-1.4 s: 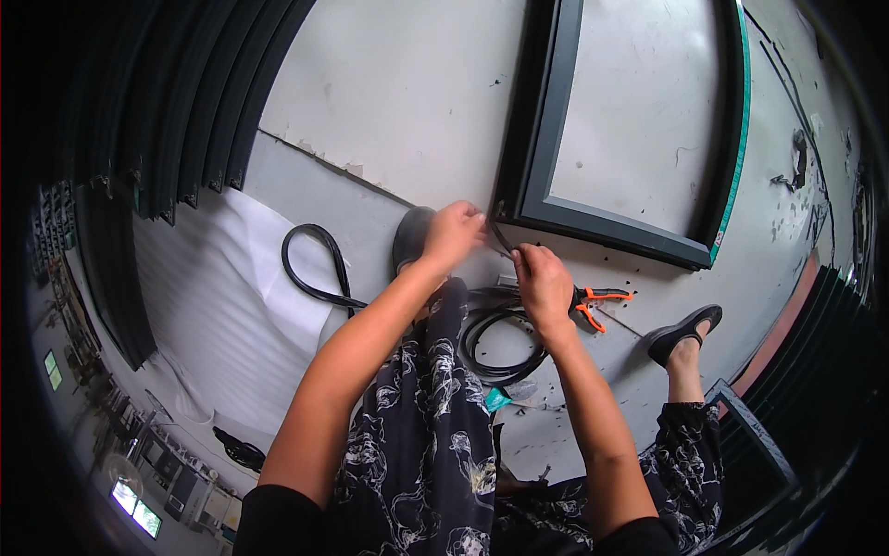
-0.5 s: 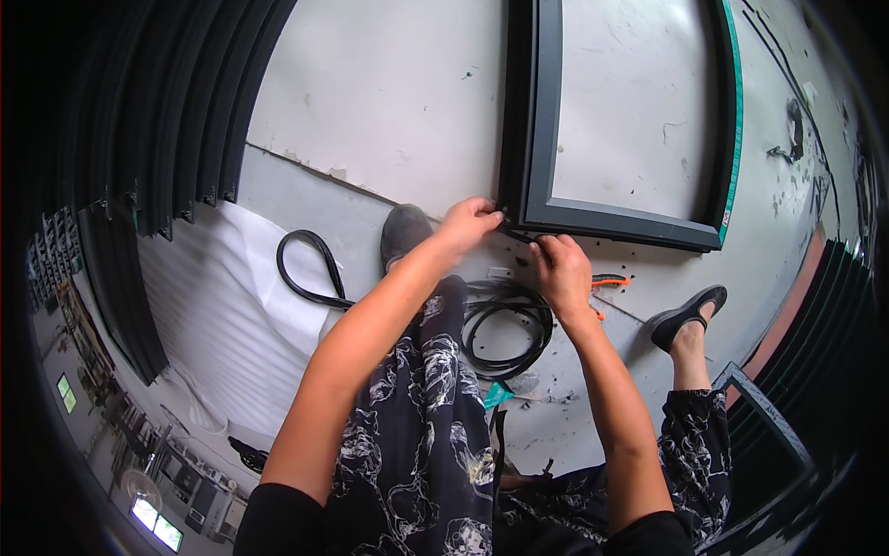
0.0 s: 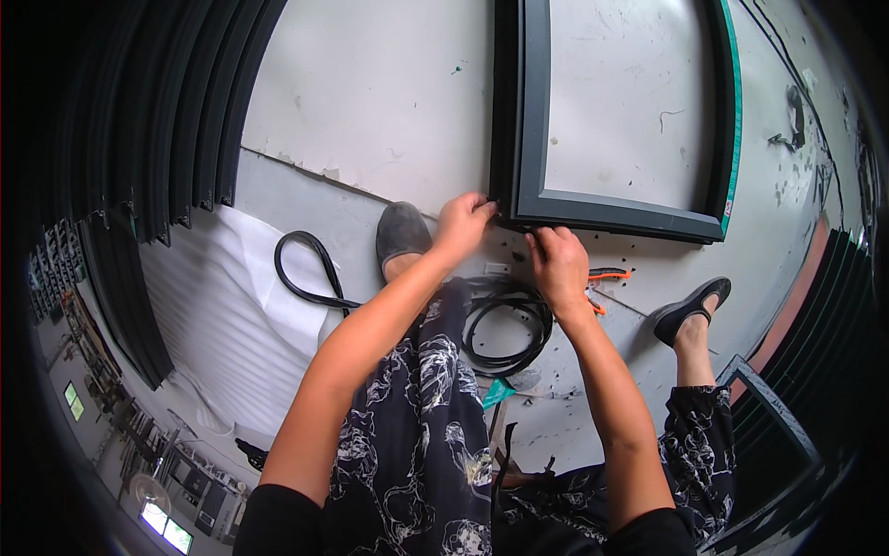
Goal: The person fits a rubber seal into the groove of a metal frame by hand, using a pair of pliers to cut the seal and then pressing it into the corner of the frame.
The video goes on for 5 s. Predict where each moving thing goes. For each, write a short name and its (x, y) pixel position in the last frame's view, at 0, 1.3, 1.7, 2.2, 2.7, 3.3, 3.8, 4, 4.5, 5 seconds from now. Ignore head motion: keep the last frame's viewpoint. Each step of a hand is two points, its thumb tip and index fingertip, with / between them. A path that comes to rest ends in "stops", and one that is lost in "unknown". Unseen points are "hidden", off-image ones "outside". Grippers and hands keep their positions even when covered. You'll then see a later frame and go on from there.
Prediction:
orange-handled cutting pliers: (594, 281) (594, 281) (594, 281) (594, 281) (594, 281) (594, 281) (584, 280) (598, 284) (509, 271) (507, 261)
left hand: (492, 206)/(490, 212) (483, 214)/(479, 198) (431, 187)/(430, 172) (428, 189)/(429, 170) (414, 189)/(405, 183) (518, 248)/(516, 239) (490, 245)/(488, 235) (487, 243)/(485, 235) (479, 237)/(476, 230) (476, 245)/(472, 236)
right hand: (531, 238)/(537, 238) (533, 240)/(538, 232) (566, 221)/(572, 219) (560, 218)/(567, 213) (555, 228)/(558, 224) (530, 256)/(531, 251) (585, 294)/(588, 266) (588, 303)/(589, 284) (498, 282)/(507, 271) (506, 275)/(514, 264)

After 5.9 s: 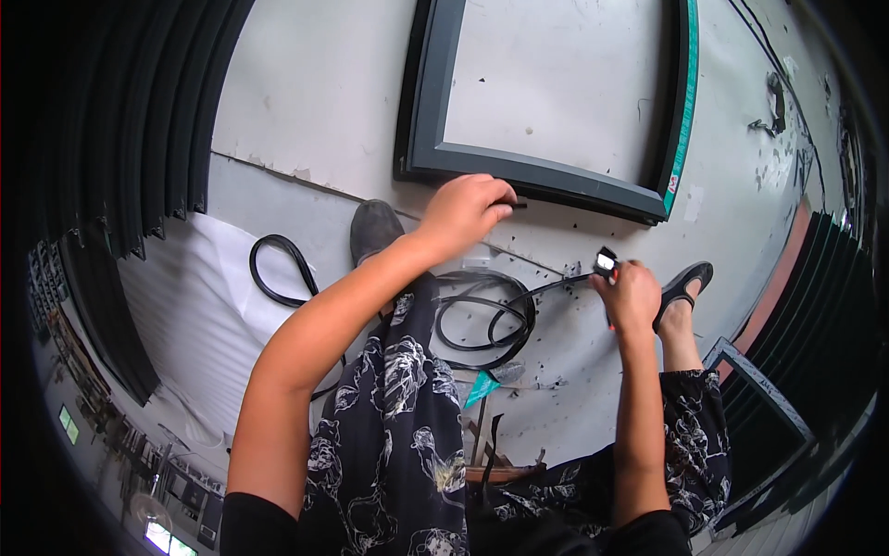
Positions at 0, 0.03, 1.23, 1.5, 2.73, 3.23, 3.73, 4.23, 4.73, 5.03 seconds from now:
black rubber seal strip: (514, 204) (514, 200) (492, 190) (493, 190) (496, 194) (494, 194) stops
left hand: (512, 216)/(510, 207) (507, 214)/(506, 203) (464, 204)/(472, 189) (465, 203)/(471, 190) (468, 207)/(473, 201) (459, 206)/(469, 193) stops
right hand: (602, 274)/(620, 272) (595, 275)/(615, 271) (517, 190)/(509, 197) (516, 190)/(509, 197) (514, 196)/(507, 196) (514, 194)/(508, 197) (512, 192)/(508, 193) (502, 196)/(504, 198) stops

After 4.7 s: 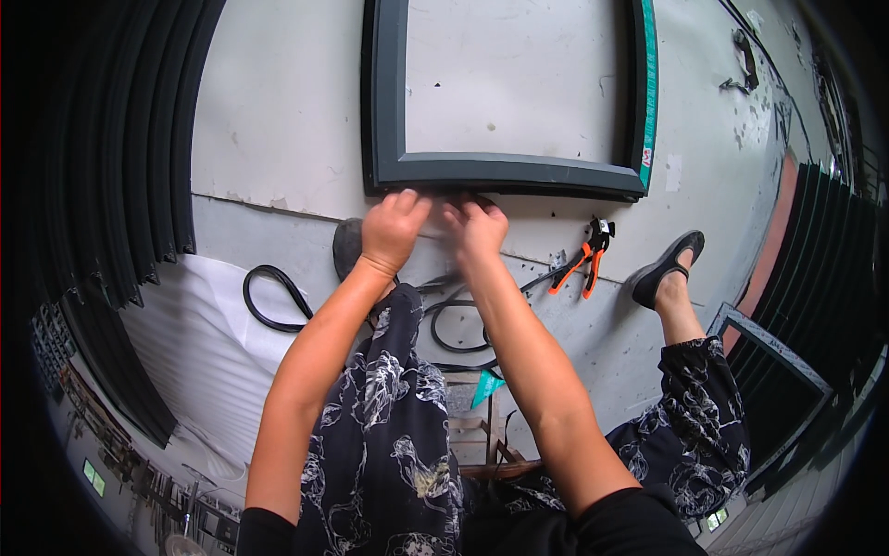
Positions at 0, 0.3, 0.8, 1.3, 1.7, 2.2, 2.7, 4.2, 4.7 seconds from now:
dark gray metal window frame: (510, 171) (510, 171) (510, 171) (510, 171) (510, 171) (510, 171) (519, 164) (746, 203) (738, 197)
black rubber seal strip: (450, 195) (451, 194) (455, 193) (454, 192) (457, 194) (453, 195) (442, 197) (563, 244) (559, 242)
left hand: (417, 214)/(427, 200) (420, 212)/(428, 199) (425, 211)/(427, 207) (429, 211)/(431, 204) (429, 214)/(434, 198) (359, 189)/(352, 174) (384, 151)/(382, 165) (498, 167)/(511, 187) (498, 175)/(510, 185)
right hand: (467, 196)/(466, 193) (471, 197)/(469, 193) (481, 190)/(477, 193) (479, 187)/(474, 190) (480, 189)/(475, 190) (506, 184)/(499, 188) (485, 184)/(483, 186) (619, 219)/(605, 223) (606, 225)/(588, 229)

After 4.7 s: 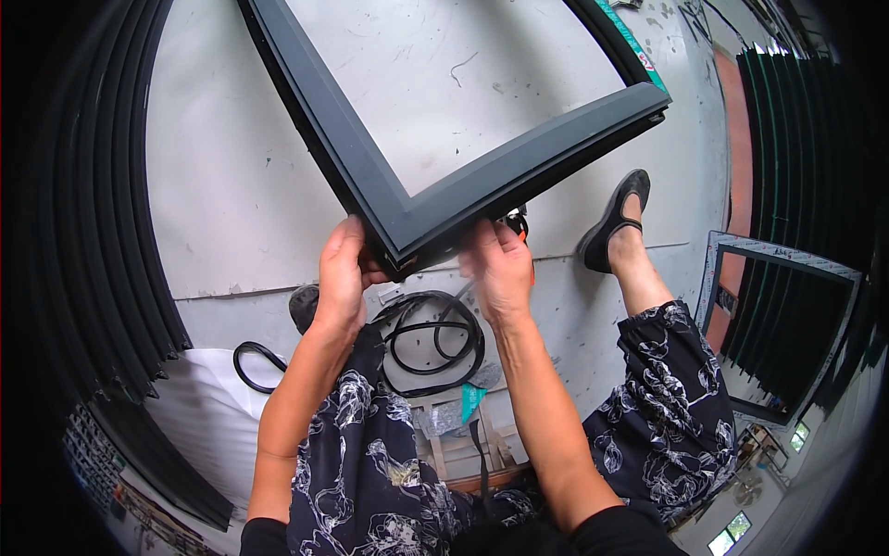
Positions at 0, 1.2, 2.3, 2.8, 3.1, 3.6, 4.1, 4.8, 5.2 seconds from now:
dark gray metal window frame: (535, 157) (470, 176) (463, 180) (471, 177) (471, 181) (474, 179) (429, 182) (412, 194) (386, 206)
black rubber seal strip: (440, 257) (431, 261) (423, 264) (422, 264) (422, 264) (434, 254) hidden hidden hidden
left hand: (357, 222)/(379, 222) (359, 218)/(379, 236) (359, 220)/(379, 234) (360, 222)/(380, 234) (357, 222)/(376, 235) (358, 219)/(379, 232) (342, 221)/(366, 229) (332, 223)/(355, 234) (368, 289)/(370, 264)
right hand: (483, 222)/(471, 231) (460, 233)/(453, 231) (442, 248)/(439, 261) (443, 243)/(440, 241) (443, 245)/(438, 242) (468, 226)/(457, 227) (403, 260)/(416, 246) (441, 235)/(447, 235) (425, 241)/(427, 231)

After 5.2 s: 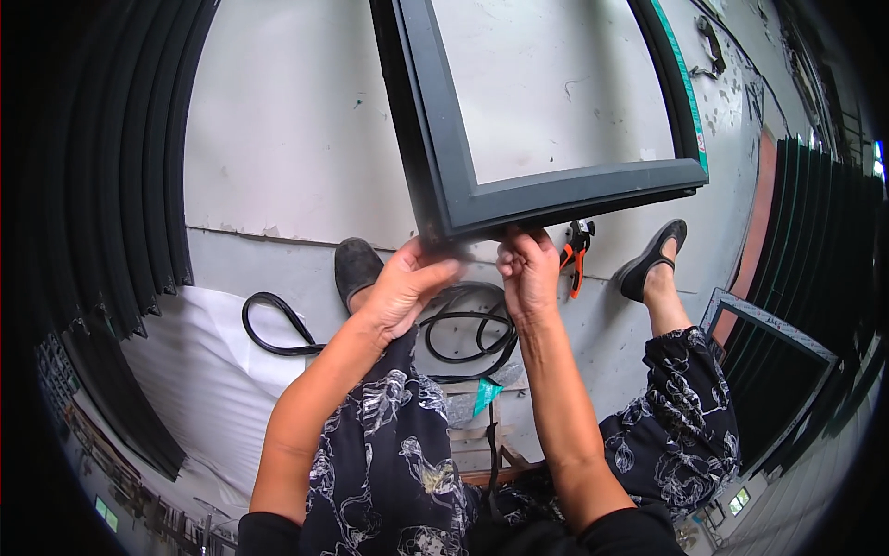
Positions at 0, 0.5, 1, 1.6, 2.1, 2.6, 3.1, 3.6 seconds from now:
dark gray metal window frame: (583, 190) (541, 185) (529, 185) (498, 183) (419, 291) (393, 309) (396, 307) (427, 349)
left hand: (456, 263)/(454, 240) (414, 238)/(415, 233) (427, 230)/(421, 212) (401, 228)/(393, 211) (325, 319)/(319, 295) (238, 295)/(240, 292) (254, 219)/(262, 218) (191, 226)/(236, 227)
right hand: (515, 232)/(516, 223) (468, 224)/(474, 212) (473, 213)/(458, 213) (570, 218)/(573, 205) (440, 279)/(470, 281) (415, 304)/(427, 298) (511, 255)/(543, 229) (603, 261)/(597, 244)

